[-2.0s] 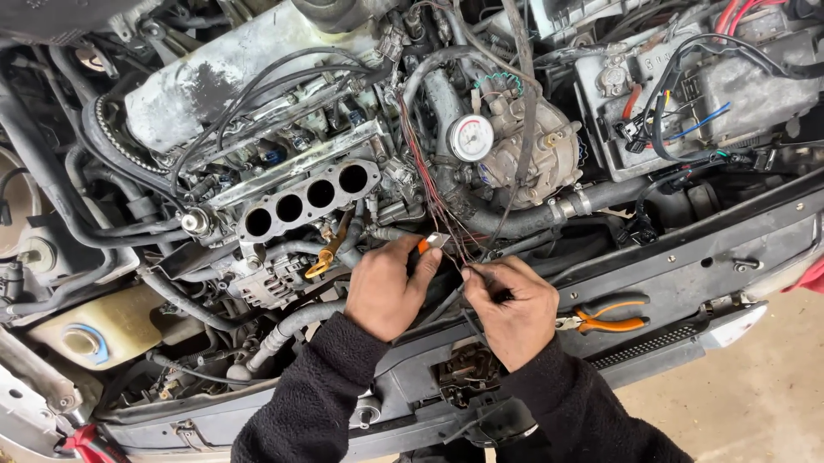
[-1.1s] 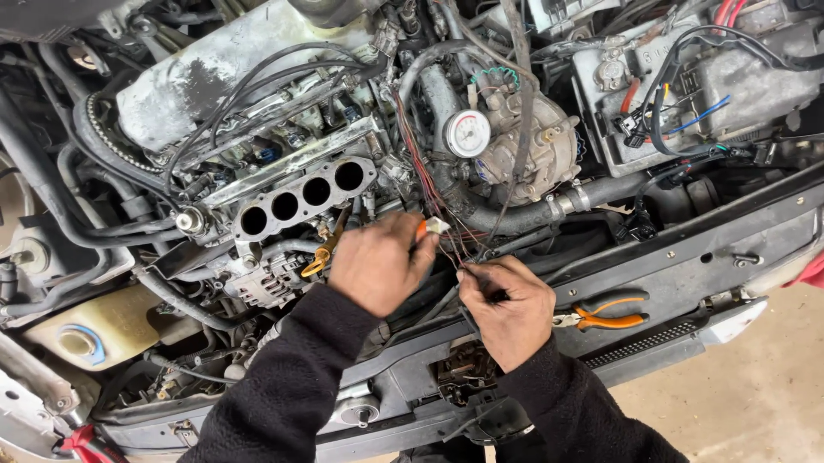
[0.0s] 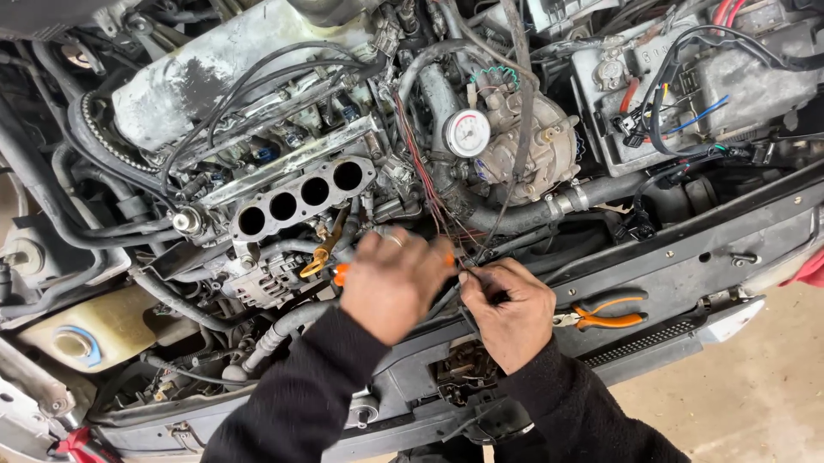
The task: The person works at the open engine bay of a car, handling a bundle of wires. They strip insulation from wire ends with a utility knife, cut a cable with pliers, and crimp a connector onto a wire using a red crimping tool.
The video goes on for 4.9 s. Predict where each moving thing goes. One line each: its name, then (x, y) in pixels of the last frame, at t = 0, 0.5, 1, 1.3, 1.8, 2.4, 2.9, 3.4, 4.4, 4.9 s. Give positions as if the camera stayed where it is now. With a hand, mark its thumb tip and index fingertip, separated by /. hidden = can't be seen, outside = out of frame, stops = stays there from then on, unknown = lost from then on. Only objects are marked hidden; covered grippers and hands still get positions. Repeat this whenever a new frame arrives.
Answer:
orange and black utility knife: (393, 268) (385, 237) (387, 235) (416, 235) (414, 243) (408, 361) (395, 232) (405, 258) (413, 261) (418, 254)
left hand: (442, 258)/(434, 235) (435, 236)/(428, 202) (438, 234)/(433, 204) (445, 225)/(418, 192) (449, 240)/(440, 242) (434, 367)/(419, 355) (432, 232)/(424, 240) (443, 232)/(439, 236) (439, 236)/(452, 234) (438, 218)/(445, 224)
right hand: (467, 276)/(472, 272) (478, 268)/(470, 279) (480, 264)/(467, 277) (478, 266)/(466, 279) (479, 266)/(469, 277) (479, 264)/(468, 272) (479, 261)/(469, 270) (481, 263)/(467, 271) stops

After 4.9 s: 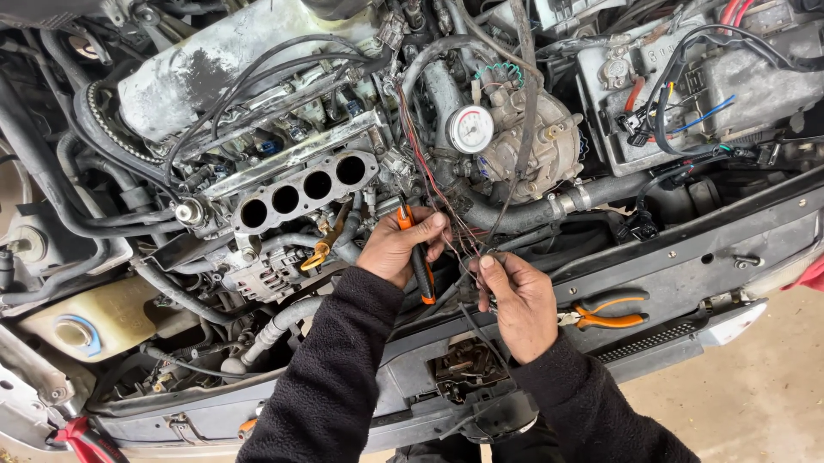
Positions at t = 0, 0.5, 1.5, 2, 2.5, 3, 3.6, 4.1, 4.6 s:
orange and black utility knife: (417, 253) (418, 255) (421, 256) (425, 259) (420, 259) (417, 246) (411, 248) (319, 299) (194, 231)
bundle of thin wires with connector: (447, 212) (447, 213) (449, 210) (449, 212) (449, 212) (443, 209) (438, 207) (405, 211) (373, 176)
left hand: (438, 218)/(444, 223) (440, 220)/(443, 229) (442, 217)/(445, 230) (450, 223)/(453, 232) (451, 222)/(452, 229) (454, 224)/(448, 234) (445, 233)/(439, 236) (359, 287)/(348, 282) (226, 222)/(199, 211)
right hand: (485, 260)/(470, 268) (485, 261)/(469, 269) (486, 259)/(472, 268) (481, 263)/(469, 267) (474, 268)/(463, 273) (465, 257)/(453, 259) (448, 256)/(440, 263) (394, 254)/(390, 261) (249, 159)/(246, 162)

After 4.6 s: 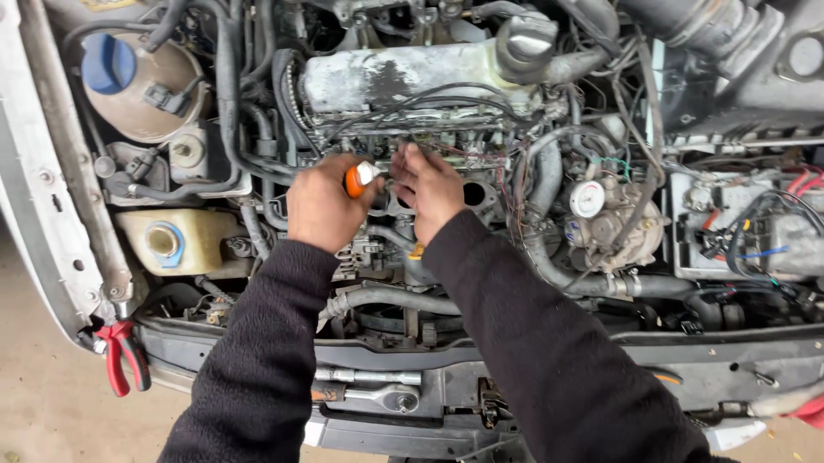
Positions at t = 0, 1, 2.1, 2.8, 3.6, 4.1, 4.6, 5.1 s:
orange and black utility knife: (352, 186) (494, 290) (496, 288) (494, 288) (489, 292) (495, 308) (512, 320) (522, 321)
bundle of thin wires with connector: (505, 195) (534, 252) (530, 247) (528, 247) (527, 249) (531, 249) (538, 253) (546, 254)
thin black cable length: hidden (554, 376) (554, 376) (554, 376) (556, 377) (557, 381) (572, 395) (582, 400)
left hand: (382, 188)/(361, 172) (526, 274)/(515, 276) (530, 279)/(524, 283) (526, 275)/(519, 283) (525, 275)/(515, 284) (526, 333)/(507, 322) (533, 334)/(521, 324) (546, 338)/(538, 325)
right hand: (411, 146)/(400, 148) (540, 301)/(522, 301) (533, 314)/(524, 304) (529, 313)/(516, 304) (531, 311)/(517, 305) (533, 312)/(520, 303) (537, 350)/(535, 316) (555, 351)/(547, 323)

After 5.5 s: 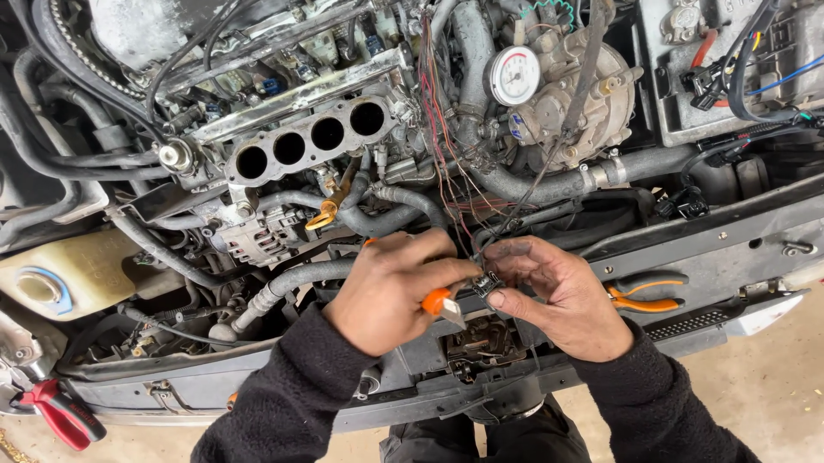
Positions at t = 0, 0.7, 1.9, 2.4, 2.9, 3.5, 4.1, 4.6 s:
orange and black utility knife: (417, 286) (401, 299) hidden hidden (416, 363) stops
bundle of thin wires with connector: (455, 183) (453, 182) (443, 195) (443, 195) (447, 182) (449, 180) stops
thin black cable length: (534, 354) (532, 353) (487, 328) (483, 342) (453, 225) (436, 199) (439, 194) (439, 188)
left hand: (444, 295)/(469, 270) (453, 299)/(450, 274) (470, 365)/(453, 338) (468, 334)/(468, 328) (440, 255)/(433, 243) (468, 246)/(465, 243) stops
right hand: (494, 298)/(486, 256) (497, 305)/(490, 258) (500, 300)/(514, 290) (491, 350)/(490, 332) (463, 170)/(473, 141) (404, 113)/(404, 105) (407, 113)/(402, 108) (418, 114)/(406, 104)

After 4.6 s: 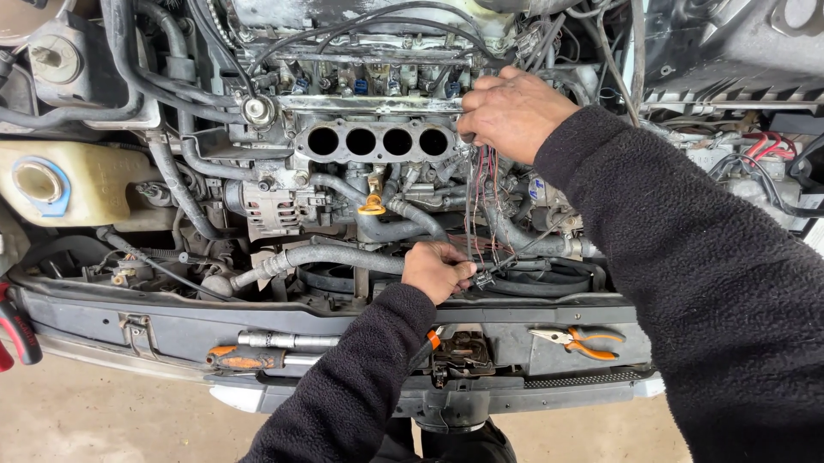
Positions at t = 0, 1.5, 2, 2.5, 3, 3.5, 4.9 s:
thin black cable length: (469, 212) (469, 222) (474, 240) (524, 383) outside outside outside
red-handled cutting pliers: (10, 322) (10, 322) (10, 322) (10, 322) (10, 322) (10, 322) outside
left hand: (472, 267)/(468, 265) (471, 267)/(467, 266) (460, 268)/(452, 265) (521, 425)/(513, 383) outside outside/(444, 429) outside
right hand: (481, 149)/(471, 138) (473, 176)/(469, 159) (521, 179)/(528, 162) (536, 383)/(541, 367) outside outside outside

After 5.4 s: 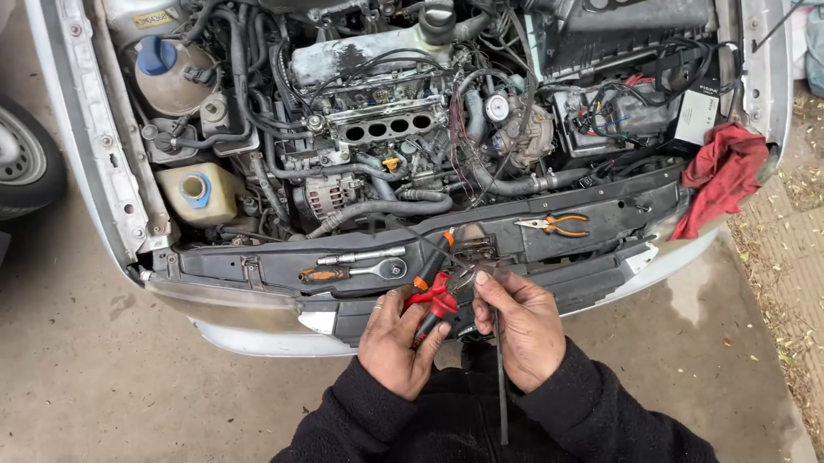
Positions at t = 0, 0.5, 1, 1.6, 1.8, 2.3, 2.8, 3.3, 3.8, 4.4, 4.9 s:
thin black cable length: (489, 283) (503, 302) (508, 305) (492, 318) (492, 319) (474, 326) (473, 324) (473, 322) (465, 307) (466, 297) (432, 291)
red-handled cutting pliers: (435, 301) (449, 309) (461, 328) (464, 339) (465, 340) (398, 270) (397, 272) (403, 273) (348, 252) (263, 238) (265, 243)
left hand: (446, 327)/(430, 300) (457, 332)/(437, 314) (472, 353)/(457, 327) (477, 364)/(466, 333) (476, 364)/(466, 333) (457, 315)/(449, 300) (445, 306)/(444, 309) (443, 309)/(441, 310) (384, 268)/(389, 273) (305, 245)/(312, 255) (317, 258)/(320, 259)
right hand: (484, 278)/(478, 281) (489, 286)/(479, 283) (482, 314)/(483, 290) (480, 324)/(485, 304) (483, 328)/(488, 307) (479, 340)/(482, 320) (483, 343)/(475, 335) (494, 341)/(484, 334) (508, 328)/(482, 333) (564, 333)/(553, 337) (581, 348)/(573, 335)

